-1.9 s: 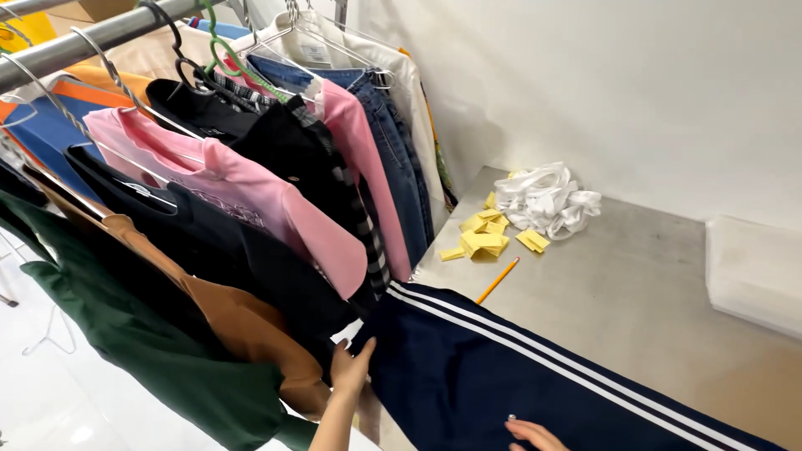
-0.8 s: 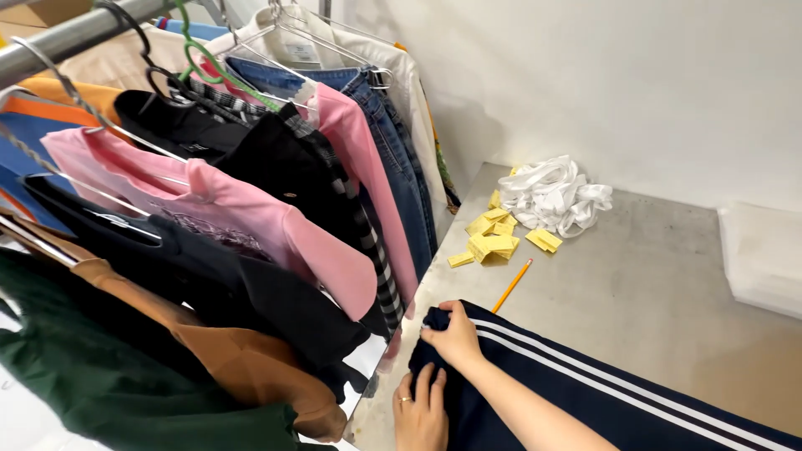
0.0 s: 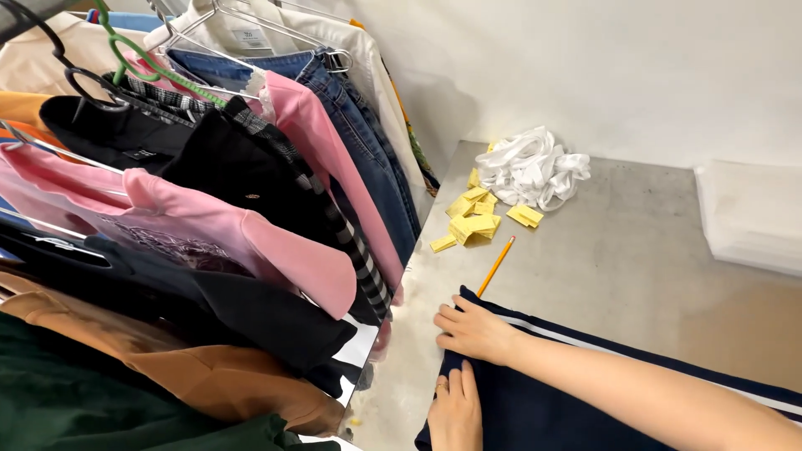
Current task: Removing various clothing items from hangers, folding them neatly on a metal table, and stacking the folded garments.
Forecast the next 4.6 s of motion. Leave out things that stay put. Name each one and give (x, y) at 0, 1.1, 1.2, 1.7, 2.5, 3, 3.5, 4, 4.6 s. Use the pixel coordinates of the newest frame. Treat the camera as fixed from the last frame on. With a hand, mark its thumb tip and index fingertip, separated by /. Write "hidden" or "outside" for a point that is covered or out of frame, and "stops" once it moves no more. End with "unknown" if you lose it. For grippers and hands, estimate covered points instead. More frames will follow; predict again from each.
navy track pants with white stripes: (601, 413) outside outside outside outside outside outside outside outside
left hand: (470, 395)/(464, 363) outside (525, 427)/(514, 417) (517, 362)/(519, 350) (546, 336)/(566, 333) (602, 367)/(588, 356) (501, 378)/(582, 390) (571, 371)/(588, 364) (607, 374)/(585, 343)
right hand: (452, 335)/(447, 338) (599, 358)/(559, 358) (606, 363)/(569, 363) (563, 411)/(570, 374) outside outside (511, 443)/(546, 418) outside outside

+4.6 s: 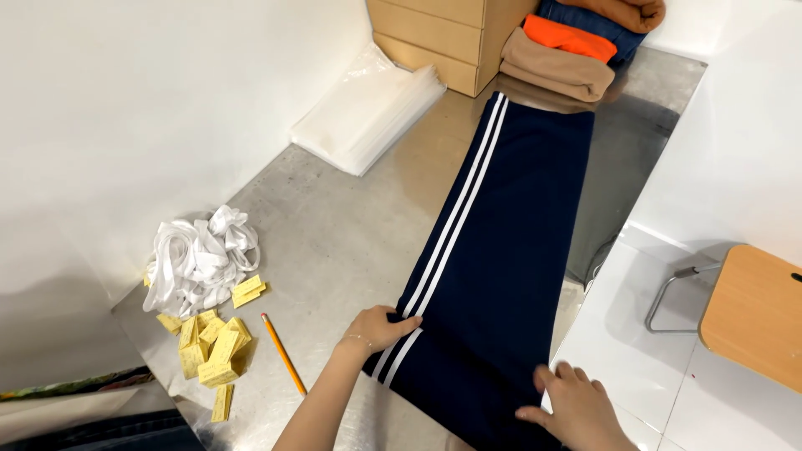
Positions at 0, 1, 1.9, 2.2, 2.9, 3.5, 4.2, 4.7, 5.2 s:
navy track pants with white stripes: (499, 273) (458, 295) (450, 311) (452, 312) (449, 311) (463, 296) (449, 341) (463, 367) (461, 353)
left hand: (421, 318)/(394, 311) (391, 409)/(386, 362) (398, 370)/(389, 350) (397, 368)/(381, 361) (391, 329)/(366, 352) (418, 351)/(430, 297) (413, 395)/(422, 352) (425, 385)/(419, 351) (411, 386)/(438, 324)
right hand: (512, 410)/(534, 395) (488, 377)/(467, 376) (496, 422)/(454, 379) (486, 361)/(499, 366) (487, 414)/(471, 354) (476, 310)/(488, 304) (497, 417)/(479, 351) (479, 371)/(497, 360) (481, 396)/(449, 334)

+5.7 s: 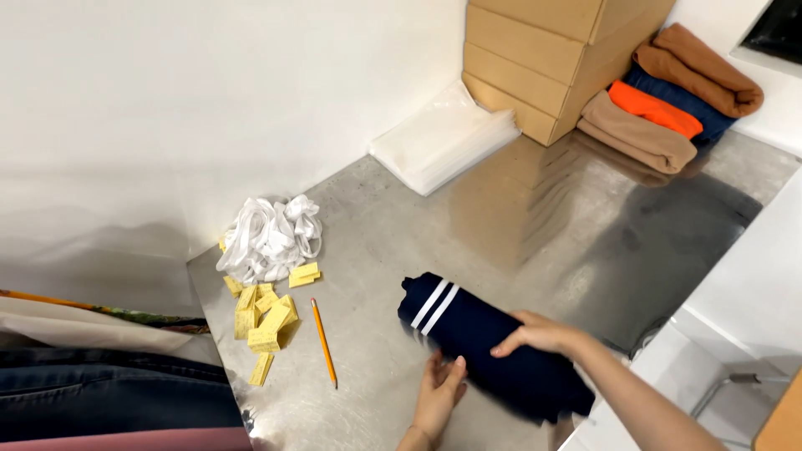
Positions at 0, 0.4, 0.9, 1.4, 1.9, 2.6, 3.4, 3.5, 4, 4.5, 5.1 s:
navy track pants with white stripes: (491, 348) (519, 282) (708, 180) (714, 100) (686, 67) (698, 89) hidden hidden hidden hidden hidden
left hand: (459, 360)/(444, 352) (514, 322)/(479, 304) (693, 205)/(633, 195) (702, 128)/(637, 138) (665, 113)/(613, 126) (652, 169)/(620, 175) outside outside unknown
right hand: (495, 353)/(484, 339) (535, 321)/(510, 308) (702, 221)/(696, 214) (719, 141)/(712, 130) (657, 85)/(647, 62) (626, 96)/(617, 86) (662, 309)/(645, 326) (637, 362)/(619, 378) outside unknown

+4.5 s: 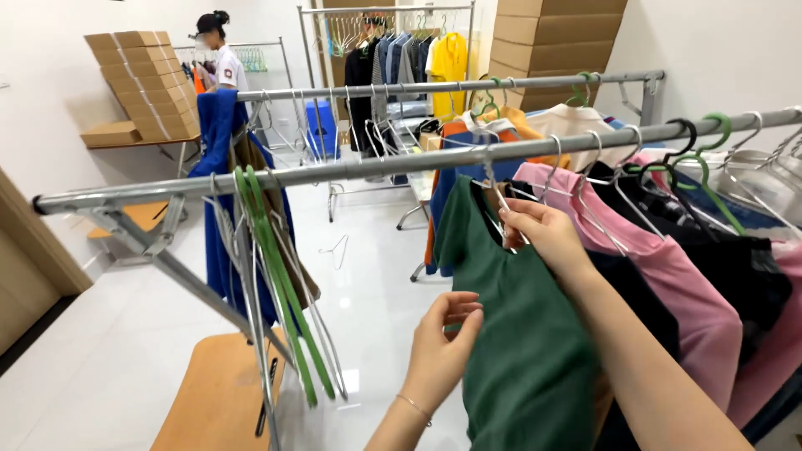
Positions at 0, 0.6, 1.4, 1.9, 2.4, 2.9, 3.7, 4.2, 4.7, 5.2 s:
dark green shirt: (520, 332) (450, 333) (439, 390) (434, 396) (438, 420) outside outside outside outside hidden
silver wire hanger: (504, 213) (474, 302) (466, 347) (421, 291) (370, 290) (333, 290) hidden hidden hidden hidden
left hand: (478, 313)/(477, 302) (482, 357)/(459, 368) unknown
right hand: (505, 216)/(501, 209) (465, 293)/(462, 280) (442, 319)/(438, 323) (398, 271)/(385, 242) (345, 261)/(340, 236) outside outside unknown

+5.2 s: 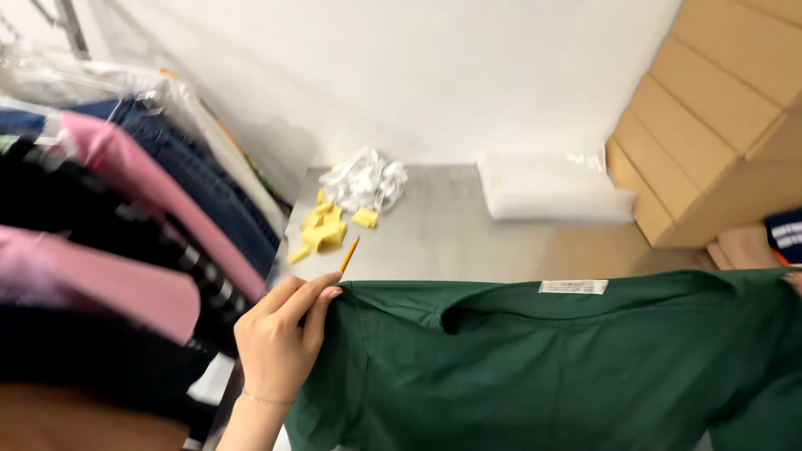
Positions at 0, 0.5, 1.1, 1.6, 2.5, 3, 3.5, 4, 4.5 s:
dark green shirt: (551, 370) (503, 280) (503, 293) (492, 302) (507, 298) (526, 321) (524, 324) (501, 303) (494, 325)
left hand: (332, 282)/(339, 275) (394, 242)/(386, 260) (377, 296)/(353, 287) (306, 290)/(295, 303) (439, 324)/(441, 328) (434, 295)/(423, 270) (447, 279)/(437, 261) (518, 261)/(540, 286) (517, 313)/(509, 301)
right hand: (755, 274)/(746, 274) (583, 240)/(585, 240) (624, 266)/(630, 267) (520, 302)/(515, 290) (506, 301)/(508, 300) (552, 323)/(555, 321) (678, 299)/(695, 313) (582, 323)/(593, 314) (561, 354)/(549, 335)

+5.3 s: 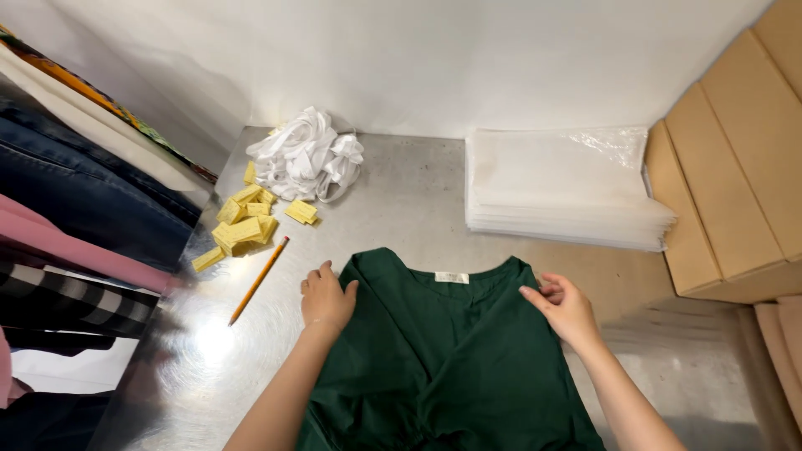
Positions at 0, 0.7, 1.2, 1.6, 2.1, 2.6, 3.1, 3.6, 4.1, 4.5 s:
dark green shirt: (445, 370) (440, 380) (442, 392) (442, 400) (453, 431) outside outside outside outside outside
left hand: (358, 286)/(330, 267) (327, 342)/(343, 341) (341, 323)/(356, 320) (349, 354)/(342, 351) (347, 412)/(344, 400) (327, 417)/(337, 421) (332, 434)/(339, 405) outside/(330, 449) (298, 436)/(314, 432) (328, 429)/(335, 400)
right hand: (523, 295)/(543, 281) (568, 351)/(559, 355) (549, 338)/(539, 337) (540, 368)/(547, 366) (557, 410)/(564, 414) (589, 439)/(575, 430) (569, 440)/(560, 424) outside outside outside/(560, 428)

